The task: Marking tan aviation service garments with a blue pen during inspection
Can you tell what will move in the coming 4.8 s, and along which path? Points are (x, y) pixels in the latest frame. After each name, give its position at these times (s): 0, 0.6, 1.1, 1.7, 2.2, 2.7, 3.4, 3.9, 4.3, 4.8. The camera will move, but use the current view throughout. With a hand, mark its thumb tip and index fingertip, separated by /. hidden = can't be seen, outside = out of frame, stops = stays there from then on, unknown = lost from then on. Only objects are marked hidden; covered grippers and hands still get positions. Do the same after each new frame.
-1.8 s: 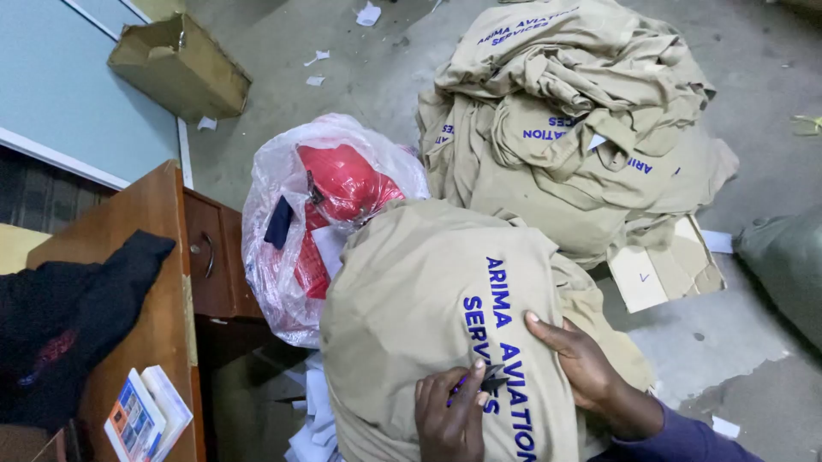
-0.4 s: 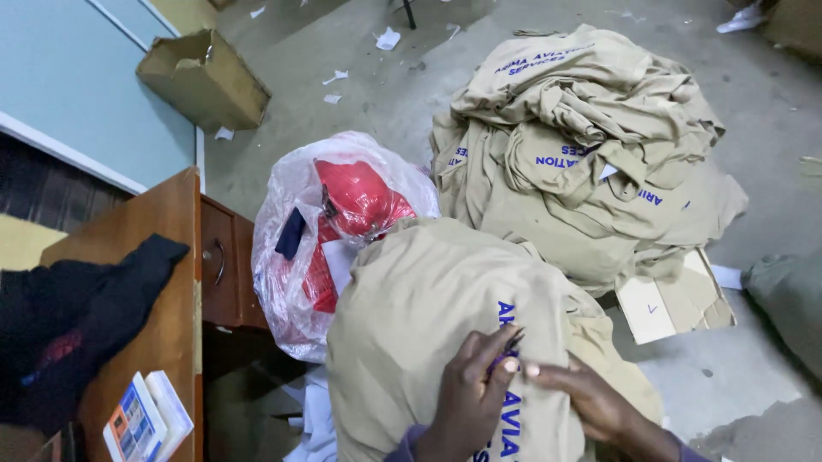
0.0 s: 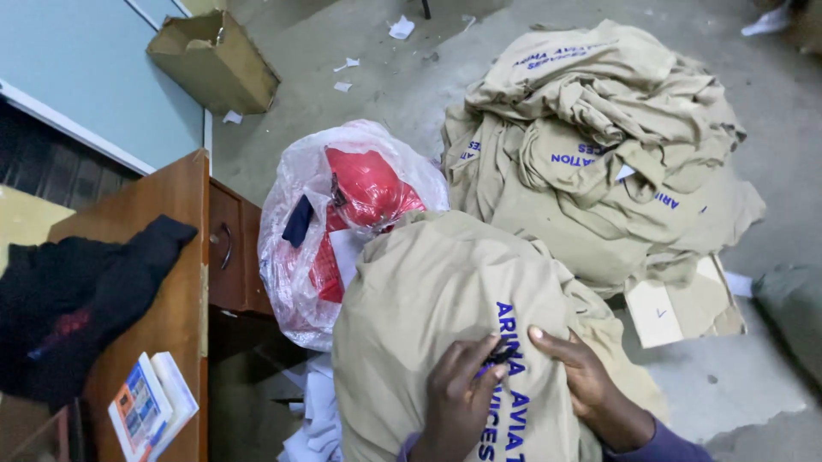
purple-handled thread snips: (493, 358) (490, 352) (492, 353) (494, 347) (494, 344) (496, 344) (497, 340) (500, 331) stops
left hand: (501, 363)/(493, 334) (487, 363)/(490, 336) (482, 358)/(491, 338) (480, 350)/(491, 335) (480, 351)/(492, 328) (481, 349)/(495, 330) (487, 344)/(495, 327) (491, 341)/(498, 317) stops
right hand: (530, 333)/(509, 319) (532, 338)/(515, 319) (533, 340)/(517, 318) (532, 343)/(516, 320) (535, 341)/(519, 319) (538, 344)/(520, 319) stops

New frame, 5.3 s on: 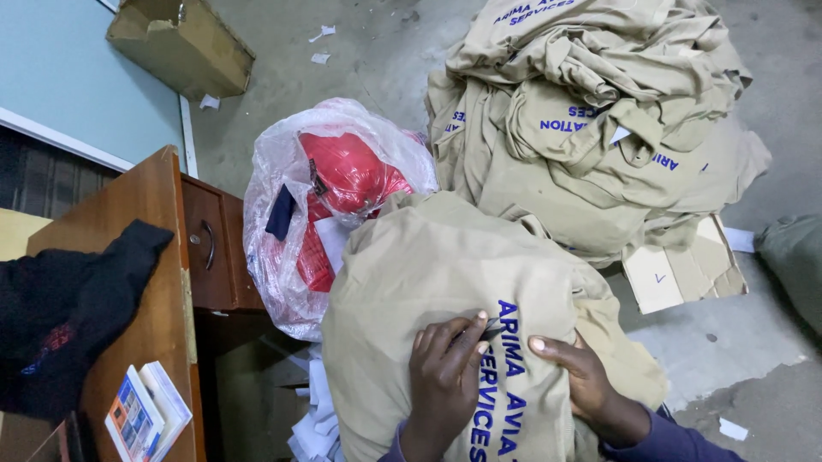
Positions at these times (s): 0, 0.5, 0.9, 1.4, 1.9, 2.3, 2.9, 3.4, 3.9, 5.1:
purple-handled thread snips: (488, 331) (485, 328) (510, 433) (486, 451) (466, 434) (468, 434) (476, 423) (479, 457) stops
tan shirt with blue lettering: (459, 334) (458, 334) (443, 324) (439, 350) (443, 342) stops
left hand: (478, 341)/(483, 313) (470, 338)/(484, 318) (510, 452)/(516, 410) (480, 460)/(493, 426) (463, 444)/(461, 415) (465, 441)/(467, 414) (472, 426)/(471, 407) outside/(477, 438) (472, 461)/(475, 429) (476, 456)/(480, 431)
right hand: (530, 344)/(514, 307) (530, 343)/(513, 311) (513, 264)/(491, 251) (514, 407)/(493, 384) (522, 398)/(509, 355) (525, 400)/(510, 352) (526, 404)/(511, 353) (528, 397)/(513, 349) (530, 389)/(521, 351) (529, 385)/(506, 368)

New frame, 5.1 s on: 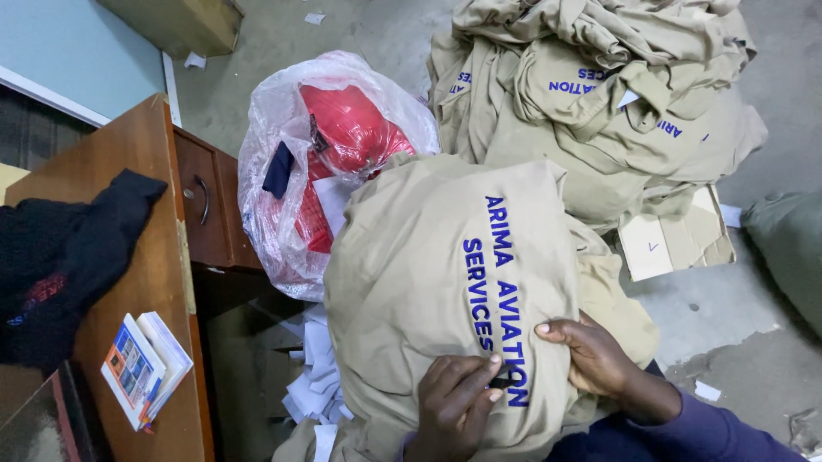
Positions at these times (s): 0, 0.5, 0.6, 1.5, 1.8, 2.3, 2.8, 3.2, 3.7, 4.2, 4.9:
purple-handled thread snips: (497, 380) (499, 371) (501, 369) (512, 371) (512, 370) (512, 369) (511, 368) (511, 366) (512, 366) (475, 348) (475, 346)
left hand: (494, 384)/(499, 361) (494, 372)/(500, 355) (495, 366)/(501, 357) (508, 378)/(512, 356) (507, 376)/(512, 354) (510, 375)/(513, 357) (509, 374)/(513, 352) (508, 374)/(514, 351) (508, 368)/(515, 353) (472, 355)/(472, 331) (469, 354)/(471, 330)
right hand: (539, 328)/(515, 315) (539, 333)/(518, 300) (539, 333)/(517, 304) (533, 352)/(513, 307) (532, 353)/(511, 310) (534, 354)/(512, 310) (533, 352)/(511, 304) (531, 356)/(510, 308) (531, 357)/(511, 310) (566, 360)/(565, 365) (564, 360)/(534, 358)

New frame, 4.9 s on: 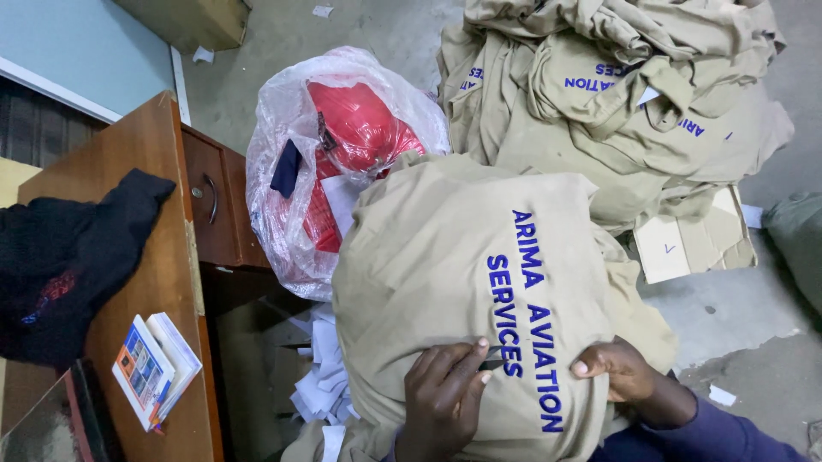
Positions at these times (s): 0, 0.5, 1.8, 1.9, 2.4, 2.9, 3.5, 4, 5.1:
purple-handled thread snips: (488, 359) (491, 358) (495, 354) (494, 353) (492, 350) (495, 350) (498, 347) (500, 345) (482, 314)
left hand: (482, 367)/(484, 342) (486, 362)/(486, 344) (493, 358)/(493, 331) (491, 357)/(491, 329) (486, 356)/(488, 333) (490, 355)/(493, 334) (493, 351)/(493, 332) (496, 351)/(498, 328) (490, 323)/(493, 295)
right hand: (578, 370)/(547, 366) (581, 367)/(544, 361) (582, 373)/(531, 356) (579, 374)/(547, 368) (592, 378)/(577, 370) (579, 372)/(540, 364) (581, 373)/(557, 360) (537, 331)/(502, 309) (579, 335)/(524, 327)

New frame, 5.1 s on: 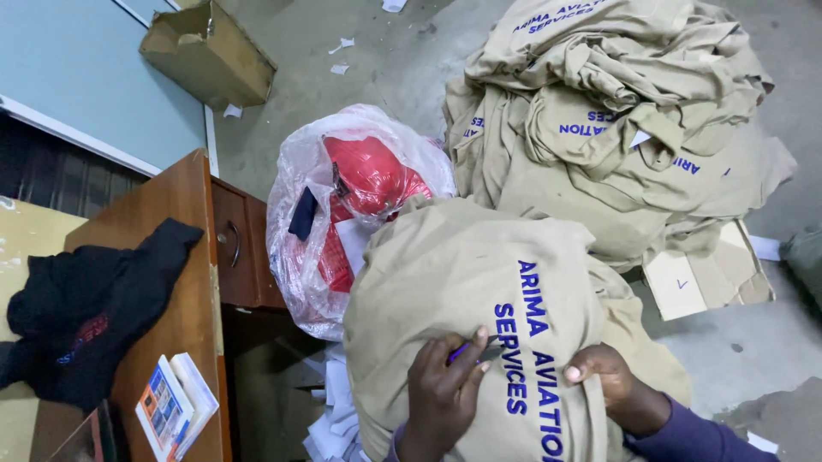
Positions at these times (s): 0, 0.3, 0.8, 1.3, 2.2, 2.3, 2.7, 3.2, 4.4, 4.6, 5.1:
purple-handled thread snips: (474, 350) (469, 352) (473, 348) (469, 352) (478, 347) (478, 346) (480, 344) (479, 338) (473, 343) (472, 408) (334, 384)
tan shirt with blue lettering: (482, 336) (480, 338) (480, 337) (480, 337) (479, 338) (480, 337) (479, 337) (480, 337) (476, 334) (473, 340) (441, 310)
left hand: (482, 358)/(482, 331) (476, 361)/(479, 329) (483, 358)/(486, 326) (481, 359)/(481, 328) (480, 350)/(481, 330) (480, 351)/(477, 328) (480, 347)/(482, 329) (484, 342)/(483, 314) (479, 347)/(479, 319) (490, 432)/(478, 379) outside/(375, 441)
right hand: (573, 372)/(522, 364) (570, 377)/(514, 362) (564, 375)/(491, 339) (569, 378)/(505, 350) (569, 379)/(514, 360) (569, 378)/(518, 358) (567, 379)/(520, 361) (566, 381)/(516, 347) (547, 368)/(514, 350) (549, 421)/(515, 379) (475, 401)/(444, 370)

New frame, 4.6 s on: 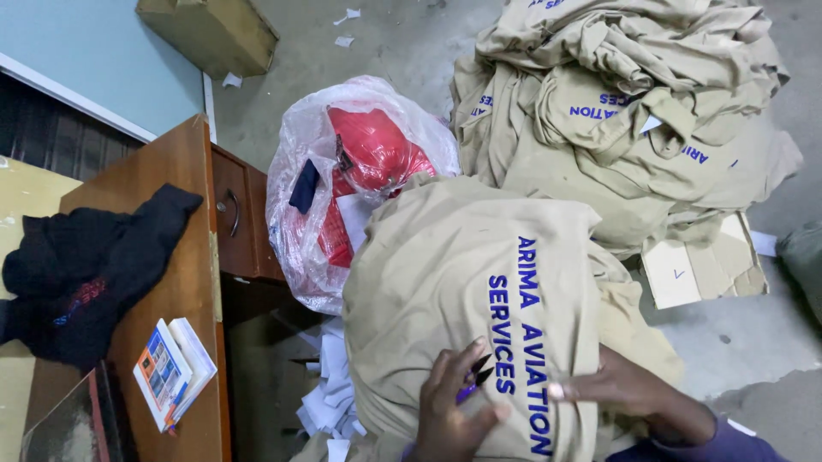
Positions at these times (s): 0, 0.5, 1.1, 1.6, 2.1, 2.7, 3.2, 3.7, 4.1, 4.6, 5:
purple-handled thread snips: (475, 376) (336, 353) (292, 354) (586, 438) (556, 458) (522, 357) (529, 349) (541, 338) (497, 335) (346, 391) outside
tan shirt with blue lettering: (475, 314) (442, 281) (419, 300) (490, 311) (466, 306) (481, 285) stops
tan shirt with blue lettering: (685, 175) (685, 175) (685, 175) (685, 175) (685, 175) (685, 175) (704, 161) (702, 171) (710, 211) (692, 277) (413, 277)
left hand: (492, 398)/(481, 348) outside/(376, 409) (332, 452)/(313, 363) (607, 461)/(600, 415) outside/(569, 425) (508, 357)/(527, 347) (533, 345)/(537, 335) (558, 341)/(548, 332) (538, 329)/(531, 317) (517, 182)/(537, 169) outside/(94, 404)
right hand: (549, 390)/(517, 351) (480, 366)/(449, 337) (471, 325)/(458, 321) (641, 366)/(539, 372) (538, 319)/(508, 320) (608, 379)/(566, 361) (616, 191)/(641, 167) (605, 210)/(626, 220) (623, 332)/(657, 334) (561, 363)/(580, 329) (575, 199)/(545, 159)

